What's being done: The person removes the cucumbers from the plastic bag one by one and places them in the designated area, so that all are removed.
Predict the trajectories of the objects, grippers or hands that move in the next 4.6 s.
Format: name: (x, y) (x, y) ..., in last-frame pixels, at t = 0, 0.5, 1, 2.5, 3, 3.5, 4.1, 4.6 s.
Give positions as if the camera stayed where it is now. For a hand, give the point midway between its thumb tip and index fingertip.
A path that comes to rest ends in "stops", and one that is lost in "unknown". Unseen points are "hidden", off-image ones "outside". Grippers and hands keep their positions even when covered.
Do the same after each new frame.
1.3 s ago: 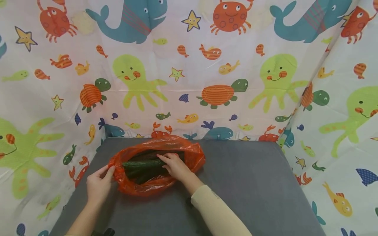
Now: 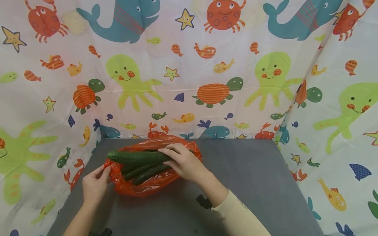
green cucumber: (144, 157) (179, 147) (213, 140) (229, 156) stops
right hand: (163, 157) (194, 148) (221, 142) (231, 155) (232, 153) (230, 145) (212, 146) (185, 149)

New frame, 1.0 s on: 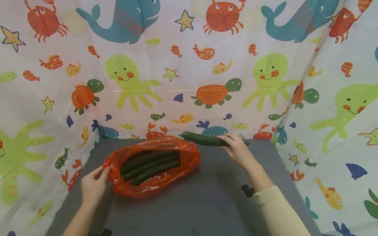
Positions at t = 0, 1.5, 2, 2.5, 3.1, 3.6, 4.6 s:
green cucumber: (213, 140) (228, 156) stops
right hand: (220, 143) (229, 155) (231, 154) (229, 145) (211, 146) (184, 150) (157, 168)

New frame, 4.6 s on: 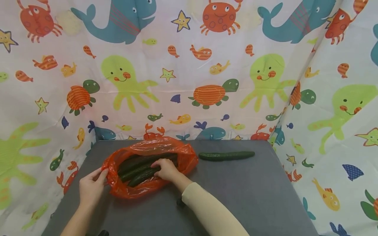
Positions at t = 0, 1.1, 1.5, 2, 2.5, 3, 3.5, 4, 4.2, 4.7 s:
green cucumber: (152, 172) (149, 169) (145, 163) (139, 159) (146, 157) (185, 157) (221, 156) (229, 162) stops
right hand: (154, 169) (157, 167) (152, 162) (144, 158) (156, 156) (192, 156) (222, 156) (228, 160) stops

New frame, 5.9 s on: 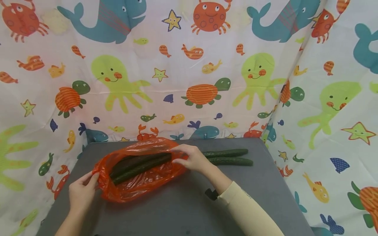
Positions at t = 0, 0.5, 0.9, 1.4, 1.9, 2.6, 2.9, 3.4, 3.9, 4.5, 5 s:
green cucumber: (137, 162) (137, 162) (137, 162) (137, 163) (138, 165) (138, 166) (138, 166) (136, 166) (126, 170) (125, 172) (163, 166)
left hand: (101, 169) (99, 170) (100, 170) (100, 170) (99, 170) (98, 170) (96, 170) stops
right hand: (174, 156) (149, 165) (145, 167) (147, 161) (148, 160) (148, 162) (148, 162) (150, 162) (145, 164) (150, 163) (184, 160)

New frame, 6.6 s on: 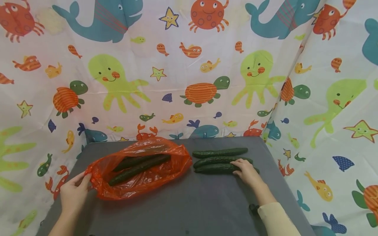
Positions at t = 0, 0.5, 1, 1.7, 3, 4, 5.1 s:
green cucumber: (139, 168) (139, 168) (139, 168) (139, 168) (139, 172) (136, 170) (129, 158)
right hand: (232, 166) (232, 165) (215, 159) (166, 165) (153, 167) (151, 166) (151, 154)

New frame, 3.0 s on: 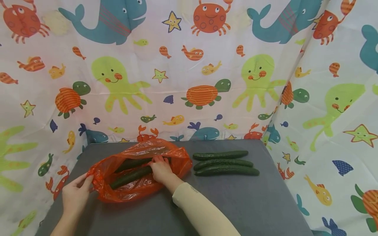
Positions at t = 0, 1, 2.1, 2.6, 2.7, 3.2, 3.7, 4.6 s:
orange plastic bag: (141, 171) (140, 172) (141, 173) (139, 170) (139, 169) (135, 165) stops
green cucumber: (140, 173) (137, 171) (131, 158) (178, 139) (186, 143) (215, 169) (230, 181) (235, 186)
left hand: (95, 172) (93, 172) (95, 171) (92, 165) (91, 163) (83, 158) (85, 154) (89, 151)
right hand: (153, 168) (151, 167) (153, 155) (191, 143) (198, 147) (223, 169) (235, 182) (179, 174)

